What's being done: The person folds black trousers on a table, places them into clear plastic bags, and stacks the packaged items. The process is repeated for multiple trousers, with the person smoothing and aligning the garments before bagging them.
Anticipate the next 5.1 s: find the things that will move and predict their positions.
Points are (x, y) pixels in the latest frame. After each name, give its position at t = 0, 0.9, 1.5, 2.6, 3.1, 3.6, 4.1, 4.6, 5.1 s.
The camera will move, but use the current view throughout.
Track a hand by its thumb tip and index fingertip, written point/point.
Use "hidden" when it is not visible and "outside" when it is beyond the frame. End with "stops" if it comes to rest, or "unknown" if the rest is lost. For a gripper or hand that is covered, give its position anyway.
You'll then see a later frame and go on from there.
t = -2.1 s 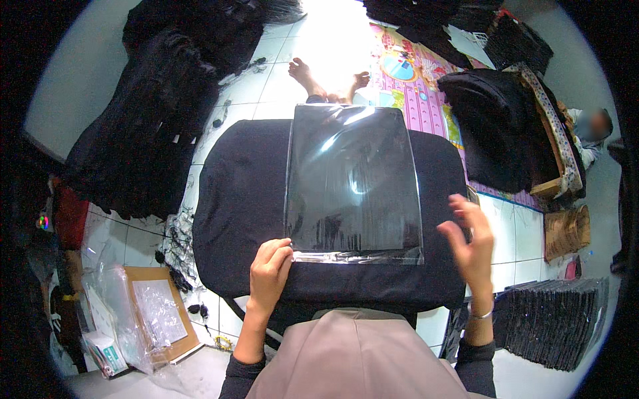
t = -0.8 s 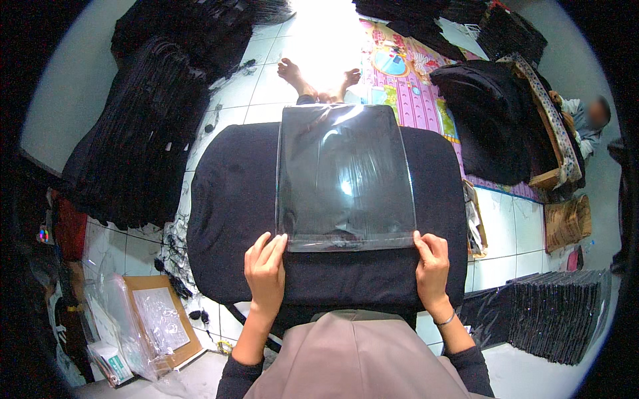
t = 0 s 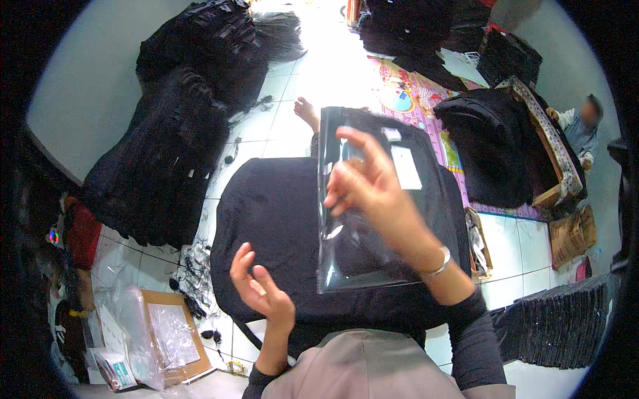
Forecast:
black trousers in clear plastic bag: (384, 199) (423, 232) (541, 307) (485, 341) (483, 339) (485, 345) (485, 345) (485, 345) hidden
black trousers with side pocket: (285, 229) (285, 229) (285, 229) (285, 229) (285, 229) (285, 229) (326, 241) (342, 245) (345, 199)
left hand: (264, 264)/(257, 250) (319, 283)/(330, 273) (283, 248)/(285, 237) (282, 251)/(283, 242) (254, 254)/(251, 241) (222, 292)/(215, 295) (207, 324)/(201, 303) (226, 342)/(218, 318) (172, 136)/(193, 136)
right hand: (346, 174)/(342, 138) (365, 283)/(378, 254) (565, 323)/(569, 310) (468, 352)/(487, 351) (481, 336)/(495, 340) (437, 259)/(441, 243) (380, 314)/(367, 295) (501, 300)/(500, 290) (539, 161)/(534, 150)

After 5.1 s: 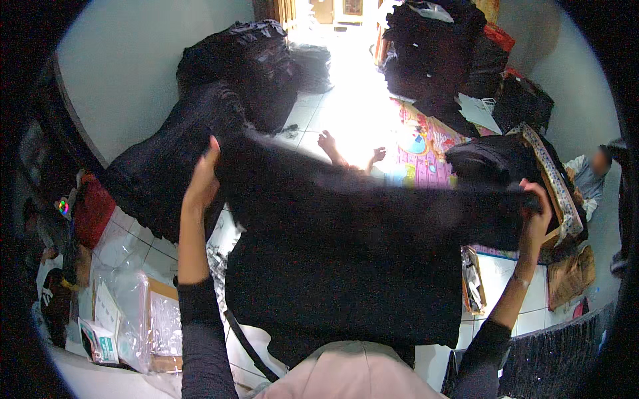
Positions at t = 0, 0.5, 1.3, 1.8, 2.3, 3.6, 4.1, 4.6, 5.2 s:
black trousers with side pocket: (354, 224) (345, 237) (345, 258) (351, 267) (342, 264) (345, 270) (339, 281) (343, 281) (349, 287)
left hand: (213, 143)/(227, 148) (118, 272)/(129, 250) (226, 249)/(226, 259) (227, 283)/(221, 294) (241, 300)/(236, 294) (226, 277)/(219, 276) (220, 277)/(207, 294) (204, 289)/(192, 307) (267, 194)/(260, 192)
right hand: (532, 200)/(528, 190) (566, 261)/(569, 248) (482, 250)/(473, 260) (486, 271)/(489, 275) (358, 204)/(351, 195) (443, 254)/(455, 239) (477, 273)/(466, 268) (494, 287)/(493, 294) (455, 211)/(443, 223)

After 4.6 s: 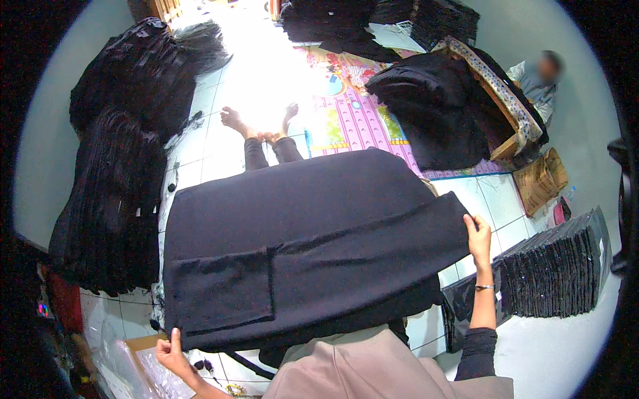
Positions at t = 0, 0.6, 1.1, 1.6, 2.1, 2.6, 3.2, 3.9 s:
black trousers with side pocket: (305, 249) (306, 249) (307, 248) (297, 234) (285, 243) (295, 249) (303, 251) (287, 254)
left hand: (172, 328)/(172, 351) (188, 200)/(182, 201) (191, 190)/(189, 191) (158, 194)/(153, 185) (194, 286)/(188, 285) (196, 296)/(194, 305) (166, 246)/(168, 251) (133, 240)/(131, 238)
right hand: (464, 217)/(464, 223) (394, 145)/(385, 160) (390, 141)/(394, 134) (453, 127)/(446, 118) (430, 200)/(425, 182) (286, 280)/(275, 270) (417, 173)/(411, 176) (430, 147)/(427, 134)

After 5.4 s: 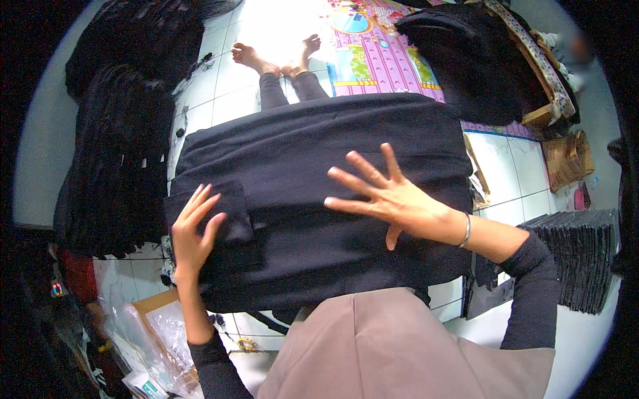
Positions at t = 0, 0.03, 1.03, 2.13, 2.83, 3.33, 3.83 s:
black trousers with side pocket: (319, 204) (319, 204) (319, 204) (322, 196) (333, 194) (340, 193) (335, 198)
left hand: (216, 220)/(212, 201) (230, 211)/(224, 187) (318, 216)/(315, 164) (194, 254)/(199, 217) (385, 193)/(392, 171) (438, 107)/(424, 107) (417, 117)/(420, 106)
right hand: (397, 244)/(332, 201) (396, 244)/(327, 210) (398, 154)/(402, 112) (412, 156)/(416, 137) (430, 111)/(424, 111) (446, 167)/(450, 153) (444, 220)/(447, 193)

